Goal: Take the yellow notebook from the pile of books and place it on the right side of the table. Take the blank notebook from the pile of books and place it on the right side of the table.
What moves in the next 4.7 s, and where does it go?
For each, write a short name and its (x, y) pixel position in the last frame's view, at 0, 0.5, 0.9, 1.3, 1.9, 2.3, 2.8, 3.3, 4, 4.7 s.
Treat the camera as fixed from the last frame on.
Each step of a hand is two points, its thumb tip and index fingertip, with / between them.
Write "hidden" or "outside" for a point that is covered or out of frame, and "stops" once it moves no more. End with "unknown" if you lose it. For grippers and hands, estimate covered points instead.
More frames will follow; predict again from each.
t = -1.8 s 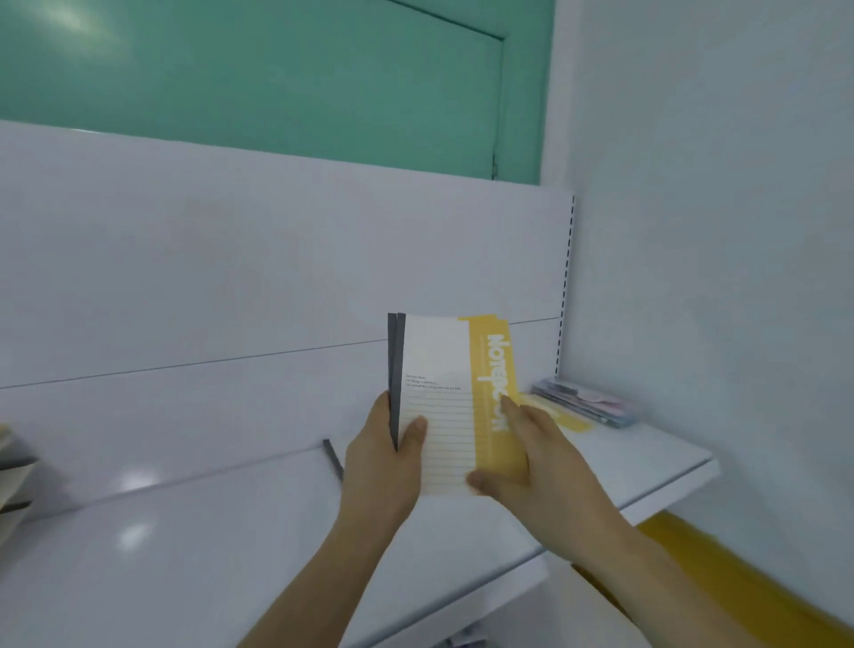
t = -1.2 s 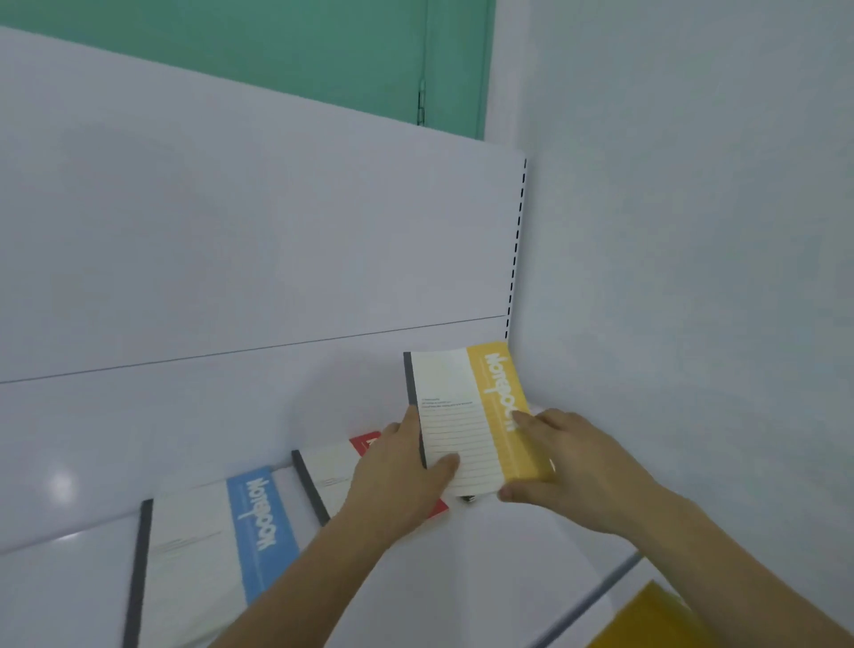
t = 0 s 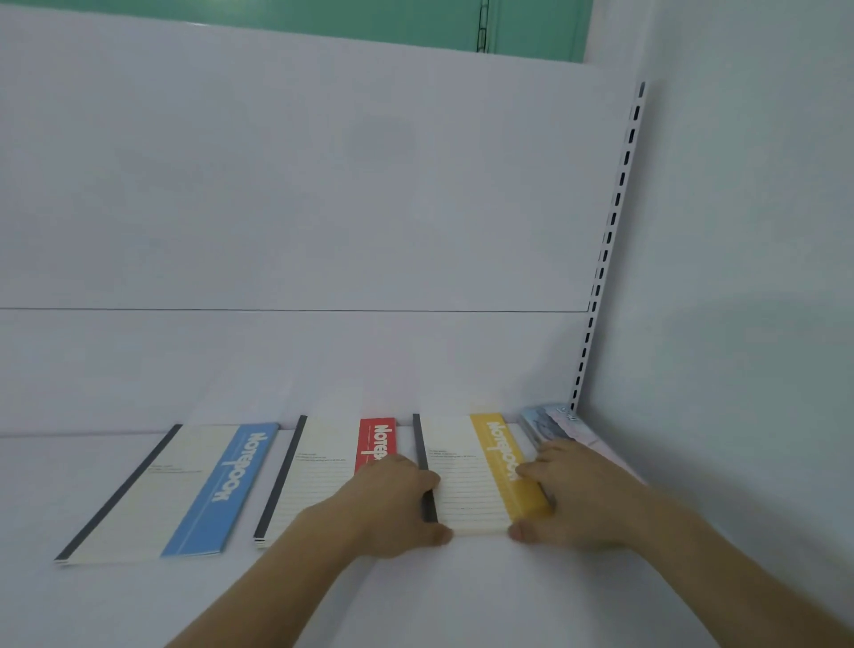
left hand: (450, 530)/(421, 504) (462, 525)/(435, 467) (367, 462)/(336, 400) outside outside outside outside outside outside outside
right hand: (511, 533)/(518, 482) (518, 512)/(511, 459) (401, 469)/(414, 411) (36, 488)/(116, 405) outside outside outside outside outside outside

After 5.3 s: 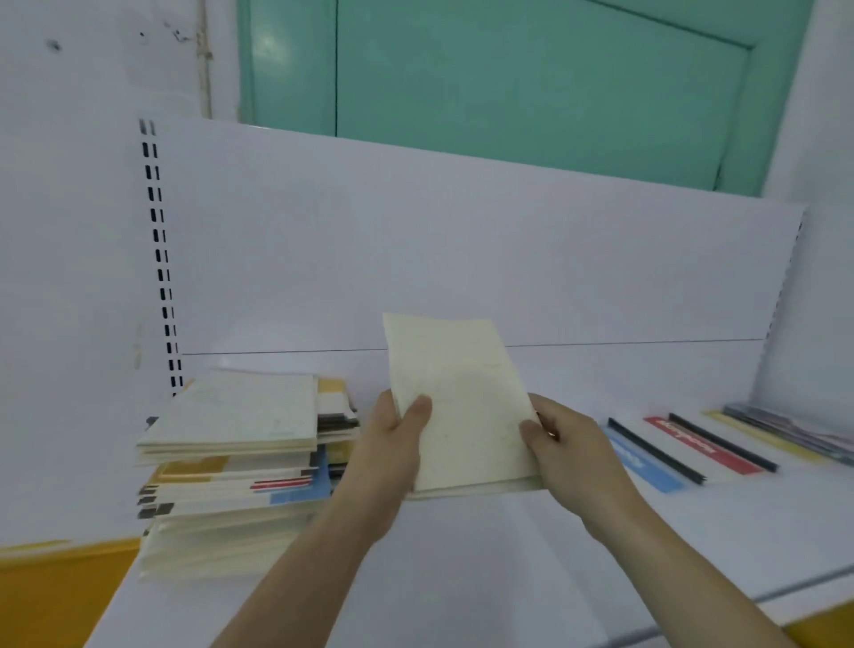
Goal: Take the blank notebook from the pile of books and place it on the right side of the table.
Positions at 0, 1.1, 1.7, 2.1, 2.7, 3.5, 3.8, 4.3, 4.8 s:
blank cream notebooks: (460, 404) (533, 478) (527, 475) stops
blank cream notebooks: (240, 408) (240, 408) (240, 408) (240, 408) (240, 408) (332, 363) (273, 339) (189, 364) (306, 346)
left hand: (419, 391)/(423, 389) (552, 527)/(497, 474) (528, 513)/(488, 491) (523, 470)/(485, 448) (326, 396)/(284, 378) (244, 395)/(234, 370) (229, 346)/(239, 346) (119, 366)/(128, 352) (197, 354)/(213, 352)
right hand: (530, 422)/(502, 413) (577, 529)/(592, 504) (573, 505)/(582, 491) (553, 467)/(538, 435) (373, 412)/(371, 397) (373, 353)/(372, 358) (335, 335)/(322, 353) (327, 410)/(337, 427) (413, 347)/(412, 340)

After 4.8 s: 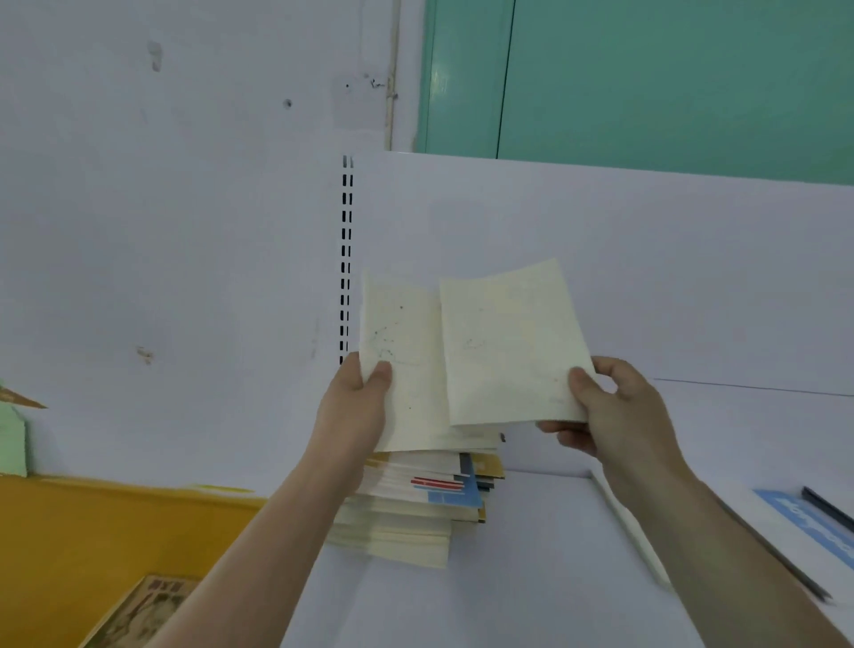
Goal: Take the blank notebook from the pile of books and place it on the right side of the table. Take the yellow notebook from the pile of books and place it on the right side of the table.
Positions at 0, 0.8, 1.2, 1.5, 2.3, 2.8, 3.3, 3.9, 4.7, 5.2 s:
blank cream notebooks: (467, 358) (697, 470) (703, 523) (699, 529) stops
yellow-striped notebooks: hidden (414, 405) (414, 405) (414, 405) (414, 405) (414, 405) (417, 406) (415, 339) (317, 349) (433, 358)
left hand: (378, 355)/(391, 355) (655, 460)/(627, 440) (673, 511)/(632, 502) (659, 510)/(635, 524) (708, 588)/(648, 509) (602, 438)/(577, 414) (439, 417)/(417, 413) (454, 349)/(450, 350) (301, 358)/(292, 322) (407, 368)/(404, 337)
right hand: (577, 372)/(573, 363) (761, 490)/(739, 469) (747, 534)/(737, 513) (735, 539)/(763, 557) (749, 593)/(728, 534) (630, 464)/(616, 434) (459, 427)/(460, 424) (464, 401)/(459, 395) (505, 359)/(514, 375) (431, 435)/(424, 404)

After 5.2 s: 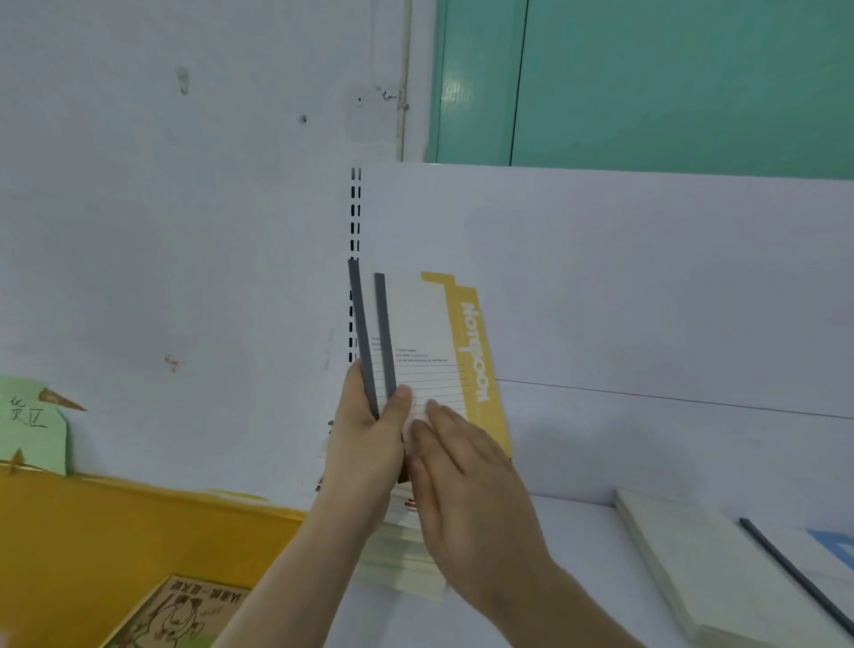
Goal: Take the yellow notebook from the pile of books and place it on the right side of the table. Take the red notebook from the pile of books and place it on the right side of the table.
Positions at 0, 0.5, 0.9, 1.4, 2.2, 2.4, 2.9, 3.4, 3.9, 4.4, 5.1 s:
yellow-striped notebooks: (430, 374) (569, 415) outside outside outside outside outside stops
left hand: (401, 384)/(398, 352) (531, 413)/(545, 397) (820, 496)/(837, 483) outside outside outside outside outside outside outside/(774, 584) (474, 462)/(421, 420)
right hand: (420, 457)/(418, 422) (605, 445)/(636, 402) outside outside outside outside outside outside outside outside/(847, 547) (481, 457)/(477, 406)

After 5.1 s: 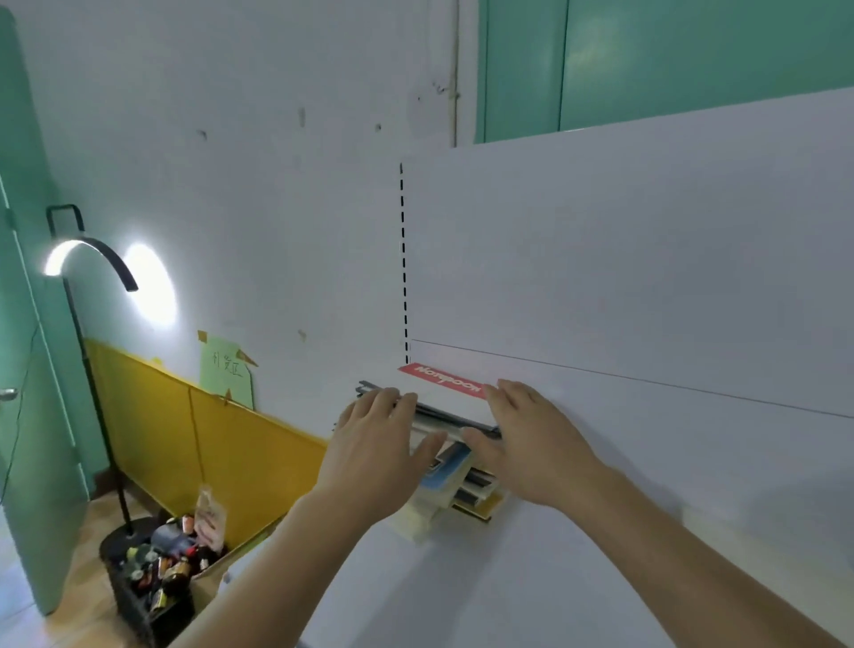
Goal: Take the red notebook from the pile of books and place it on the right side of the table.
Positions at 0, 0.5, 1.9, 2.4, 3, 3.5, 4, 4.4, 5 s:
red-striped notebooks: (438, 394) (433, 391) (352, 317) (394, 345) (578, 425) hidden hidden outside outside
left hand: (445, 425)/(416, 384) (407, 382)/(404, 374) (334, 323)/(337, 307) (373, 342)/(376, 322) (535, 395)/(554, 415) outside unknown
right hand: (463, 425)/(484, 381) (452, 398)/(468, 408) (435, 331)/(449, 358) (396, 364)/(438, 332) (541, 534)/(643, 440) unknown

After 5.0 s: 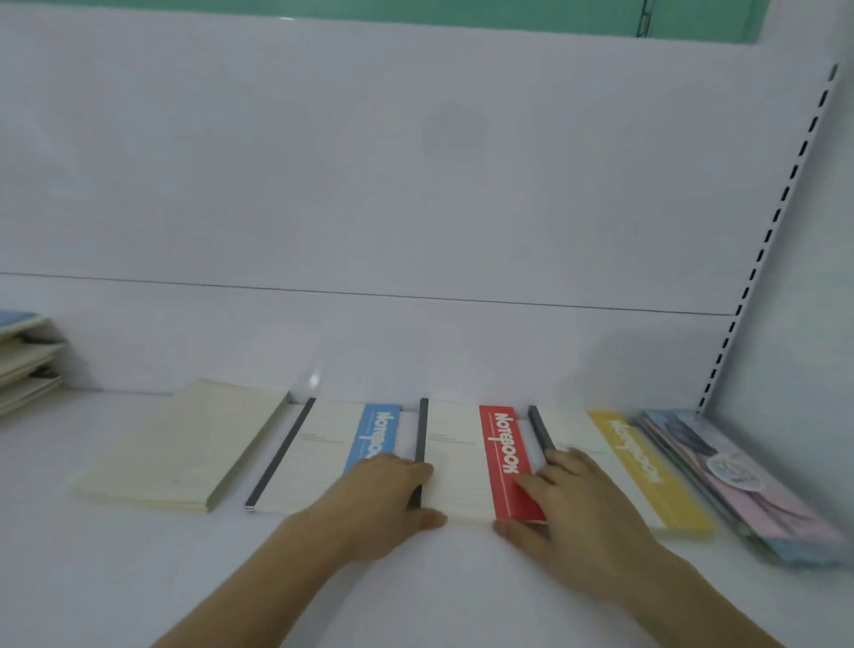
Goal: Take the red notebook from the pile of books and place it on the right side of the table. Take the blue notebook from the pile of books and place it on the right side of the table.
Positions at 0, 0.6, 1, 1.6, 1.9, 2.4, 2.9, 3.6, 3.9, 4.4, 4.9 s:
blue-striped notebooks: (13, 322) (13, 322) (13, 322) (13, 322) (13, 322) outside outside outside outside outside (71, 318)
left hand: (445, 514)/(419, 489) (450, 510)/(429, 464) (320, 455)/(304, 431) outside outside outside outside outside outside outside outside
right hand: (493, 520)/(506, 474) (500, 514)/(519, 474) (386, 484)/(397, 409) outside outside outside outside outside outside outside outside

